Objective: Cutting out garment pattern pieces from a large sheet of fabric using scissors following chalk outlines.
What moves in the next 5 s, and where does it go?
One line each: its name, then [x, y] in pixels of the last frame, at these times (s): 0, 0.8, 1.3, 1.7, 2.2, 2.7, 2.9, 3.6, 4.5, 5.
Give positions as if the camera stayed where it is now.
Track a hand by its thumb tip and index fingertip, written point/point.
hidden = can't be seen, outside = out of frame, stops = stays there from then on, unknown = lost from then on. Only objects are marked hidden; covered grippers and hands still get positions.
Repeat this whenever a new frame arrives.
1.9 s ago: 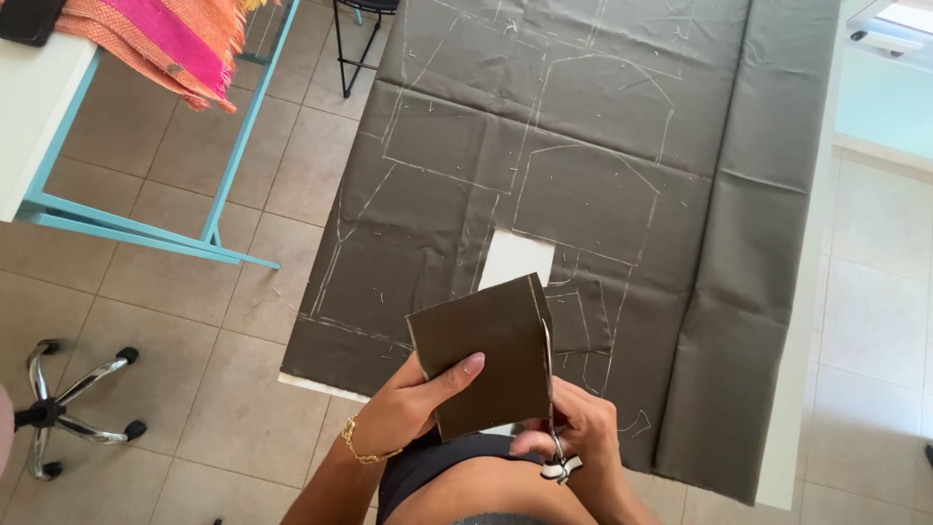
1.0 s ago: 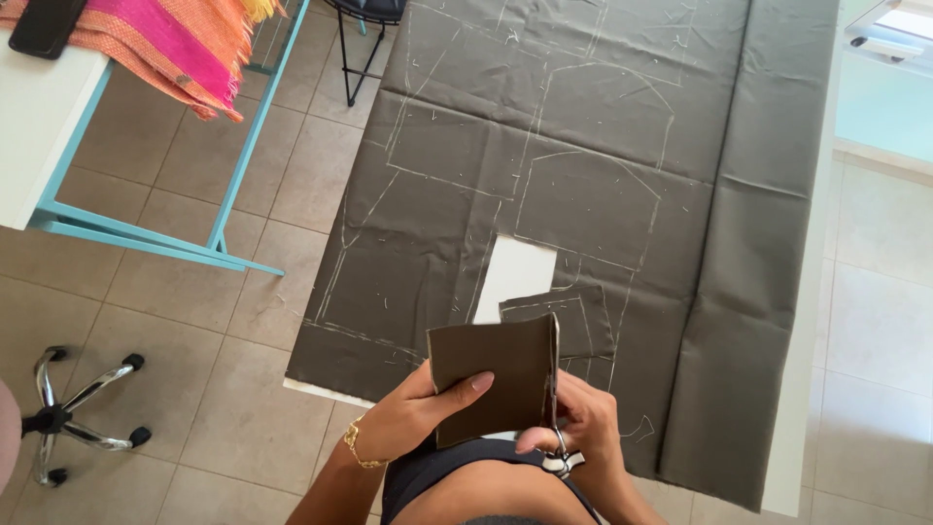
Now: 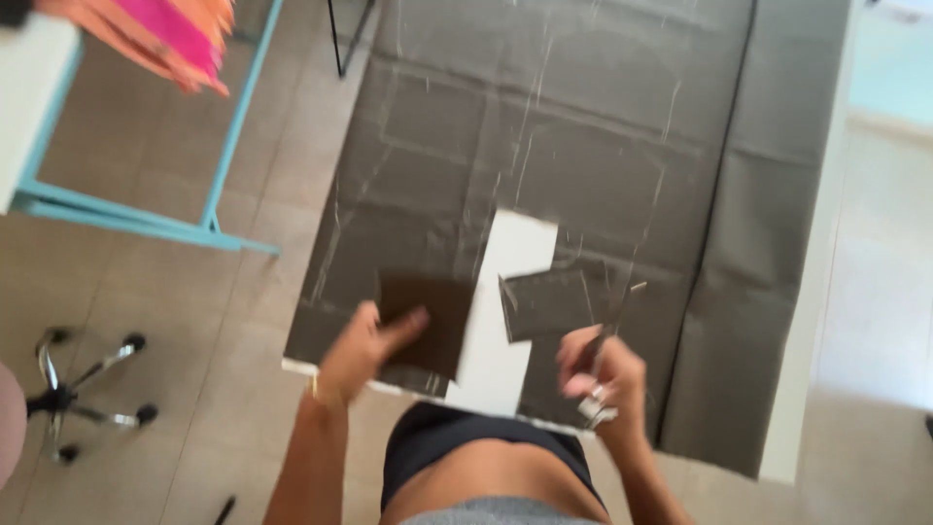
metal scissors: [602, 344] [695, 386] [696, 289] [659, 280] [500, 359] [507, 345] [511, 342] [513, 347] [520, 337] [521, 338]
chalk-lined olive fabric rectangle: [557, 302] [606, 303] [735, 268] [520, 302] [359, 308] [355, 280] [376, 274] [401, 284] [413, 310] [409, 333]
thin olive fabric strip: hidden hidden [614, 329] [593, 327] [568, 326] stops
left hand: [422, 318]/[385, 329] [554, 299]/[550, 279] [546, 249]/[544, 223] [492, 297]/[464, 259] [419, 291]/[404, 234] [419, 275]/[402, 220] [425, 277]/[413, 221] [433, 290]/[421, 243] [446, 308]/[450, 294] [449, 323]/[428, 265]
right hand: [566, 387]/[569, 369] [658, 385]/[668, 401] [628, 301]/[662, 300] [584, 298]/[605, 298] [453, 411]/[473, 371] [460, 391]/[499, 380] [464, 394]/[498, 381] [466, 395]/[499, 379] [474, 389]/[496, 359] [475, 388]/[495, 361]

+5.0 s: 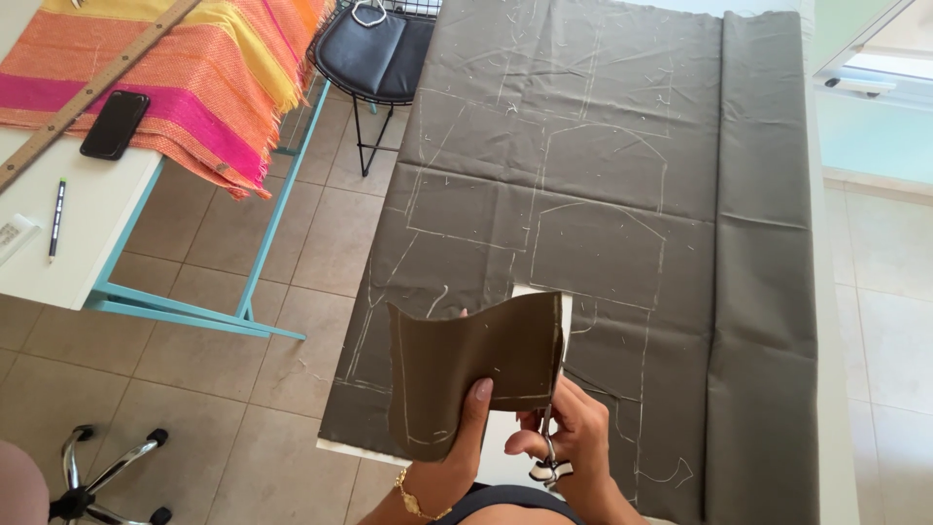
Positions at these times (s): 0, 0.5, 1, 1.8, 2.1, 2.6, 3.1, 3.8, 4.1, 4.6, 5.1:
metal scissors: [551, 397] [553, 393] [550, 394] [551, 384] [552, 380] [648, 339] [634, 328] [644, 351] [525, 404] [524, 395] [524, 392]
chalk-lined olive fabric rectangle: [475, 365] [477, 372] [478, 372] [475, 376] [477, 379] [490, 362] [494, 356] [480, 302] [474, 298] stops
left hand: [485, 383]/[462, 332] [488, 392]/[469, 334] [490, 395]/[471, 336] [491, 403]/[481, 347] [484, 398]/[477, 344] [395, 426]/[413, 379] [493, 357]/[494, 359] [476, 343]/[473, 302] [485, 341]/[495, 339] [484, 341]/[492, 328] [480, 336]/[496, 325]
right hand: [513, 445]/[528, 422] [516, 447]/[534, 420] [511, 442]/[538, 413] [516, 437]/[540, 417] [510, 425]/[543, 414] [571, 375]/[602, 356] [577, 325]/[593, 281] [583, 378]/[589, 350] [492, 471]/[501, 428] [488, 447]/[518, 423] [488, 441]/[525, 431]

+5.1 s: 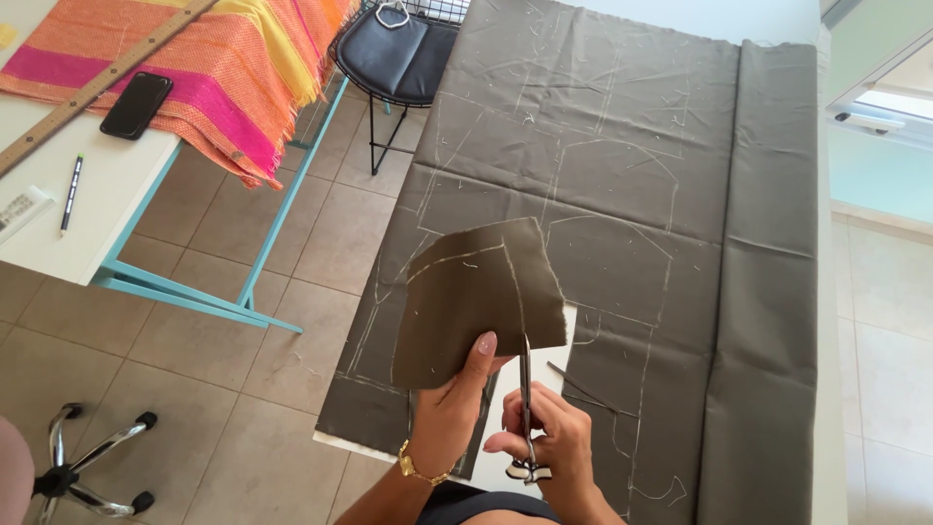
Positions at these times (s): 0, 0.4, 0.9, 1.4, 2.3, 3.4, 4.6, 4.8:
metal scissors: [526, 397] [534, 389] [541, 387] [548, 378] [558, 367] [570, 379] [546, 310] [524, 293]
chalk-lined olive fabric rectangle: [480, 299] [491, 312] [501, 320] [506, 330] [498, 348] [426, 339] [427, 374] [423, 368]
thin olive fabric strip: [588, 392] [588, 392] [588, 392] hidden hidden [555, 368] [514, 330] [507, 334]
wide olive fabric strip: hidden hidden hidden hidden [578, 301] [501, 335] [501, 335] [503, 324]
left hand: [489, 337]/[504, 327] [501, 348]/[513, 375] [506, 357]/[518, 345] [521, 370]/[523, 361] [519, 382]/[518, 351] [454, 363]/[468, 356] [434, 393]/[432, 389] [434, 374]/[429, 367]
right hand: [489, 443]/[524, 436] [497, 443]/[518, 425] [506, 441]/[521, 422] [510, 431]/[527, 416] [521, 413]/[531, 415] [544, 398]/[564, 398] [518, 328]/[538, 324] [512, 324]/[524, 307]

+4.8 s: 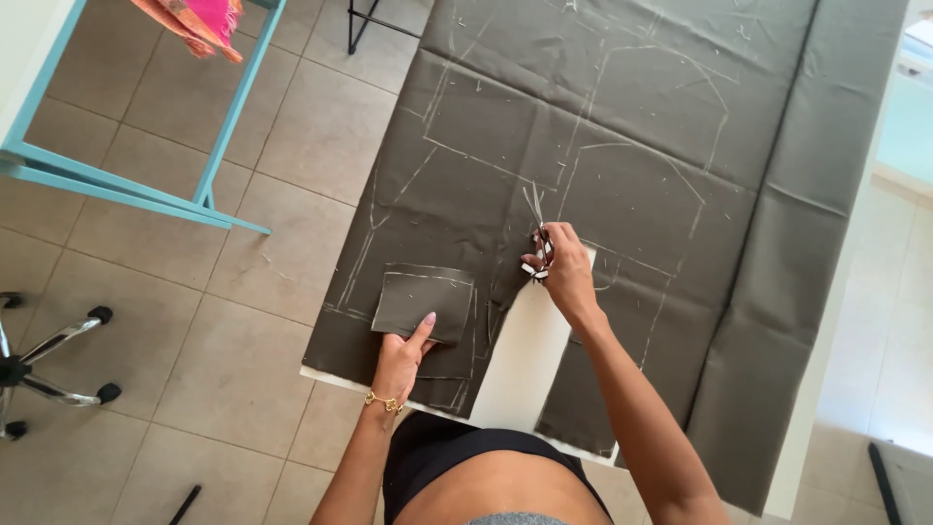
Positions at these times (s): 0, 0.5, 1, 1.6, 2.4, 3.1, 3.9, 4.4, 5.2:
metal scissors: [539, 226] [556, 196] [518, 210] [502, 257] [563, 373] [562, 382] [570, 389] [568, 390] [561, 383]
chalk-lined olive fabric rectangle: [424, 302] [424, 304] [425, 302] [423, 295] [477, 285] [480, 300] [489, 305] [486, 313] [495, 325]
thin olive fabric strip: [522, 274] [509, 256] [497, 264] [487, 270] hidden hidden hidden [528, 245] [528, 245]
wide olive fabric strip: [515, 260] [508, 223] stops
left hand: [438, 311]/[429, 300] [435, 313]/[429, 301] [433, 317]/[421, 304] [427, 305]/[412, 294] [466, 289]/[473, 263] [468, 307]/[474, 271] [477, 314]/[483, 279] [480, 322]/[485, 293] [493, 336]/[503, 308]
right hand: [522, 259]/[538, 242] [543, 223]/[551, 206] [542, 216]/[535, 210] [484, 286]/[505, 281] [539, 408]/[537, 384] [534, 426]/[547, 415] [544, 430]/[563, 436] [544, 432]/[570, 434] [529, 431]/[564, 429]

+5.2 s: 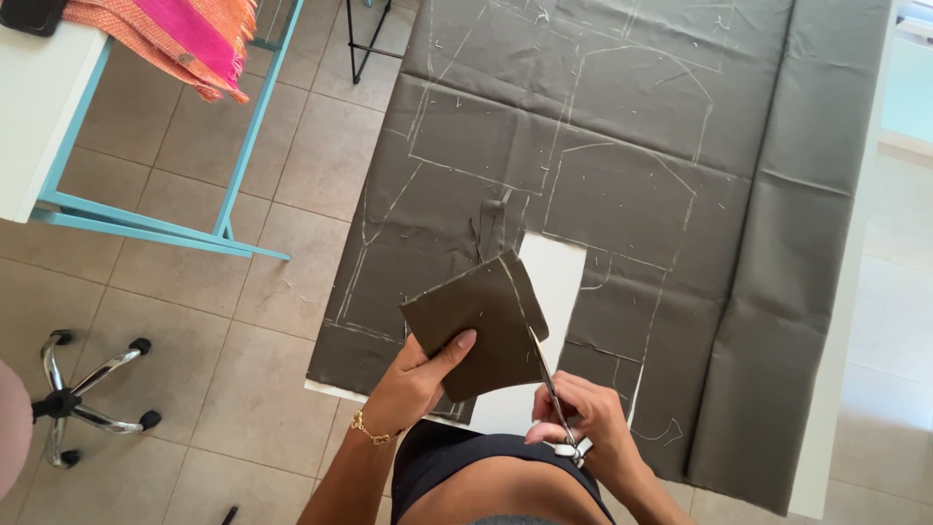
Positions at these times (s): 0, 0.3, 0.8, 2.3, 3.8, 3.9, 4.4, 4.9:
metal scissors: [548, 381] [549, 383] [546, 376] [540, 367] [600, 301] [647, 331] [684, 441] [667, 419]
chalk-lined olive fabric rectangle: [474, 325] [476, 329] [480, 335] [488, 353] [440, 344] [445, 342] [432, 324] [432, 324]
olive fabric piece with curved chalk line: [606, 370] [606, 370] [606, 370] [606, 370] [606, 370] [606, 370] [606, 370] [761, 485]
left hand: [470, 336]/[483, 309] [475, 340]/[490, 318] [481, 345]/[500, 320] [478, 323]/[505, 288] [444, 303]/[449, 302] [437, 306]/[444, 291] [553, 374]/[544, 339] [598, 399]/[585, 382]
right hand: [517, 429]/[555, 427] [514, 421]/[555, 420] [515, 424]/[538, 414] [503, 403]/[553, 392] [570, 313]/[568, 318] [616, 341]/[607, 347] [648, 433]/[657, 421] [628, 425]/[638, 414]

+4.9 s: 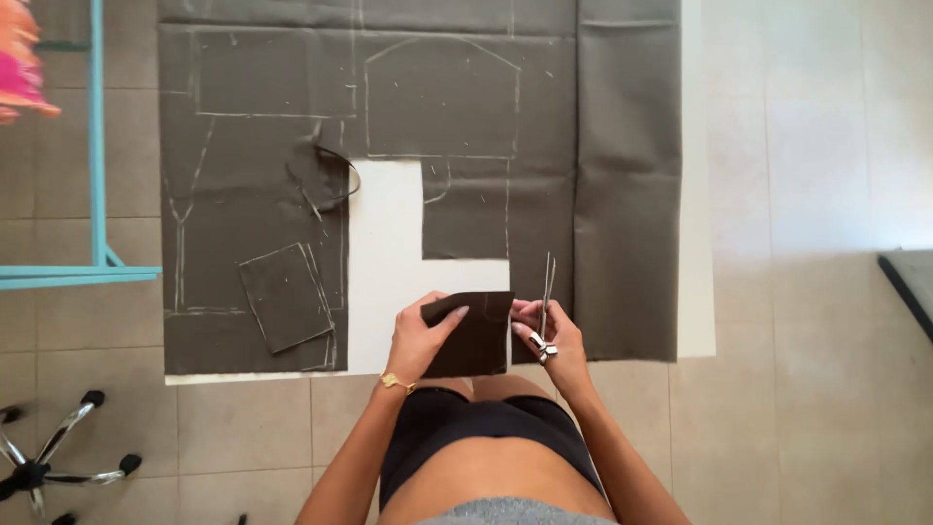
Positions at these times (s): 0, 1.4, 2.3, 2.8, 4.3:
metal scissors: [545, 306] [397, 343] [434, 340] [423, 341] [439, 346]
olive fabric piece with curved chalk line: [466, 334] outside [23, 310] [64, 321] [96, 321]
left hand: [473, 307]/[463, 295] [259, 322]/[277, 293] [260, 312]/[276, 272] [280, 319]/[296, 282] [289, 318]/[293, 314]
right hand: [509, 324]/[519, 310] [385, 421]/[404, 370] [434, 408]/[458, 370] [420, 408]/[449, 370] [433, 352]/[444, 355]

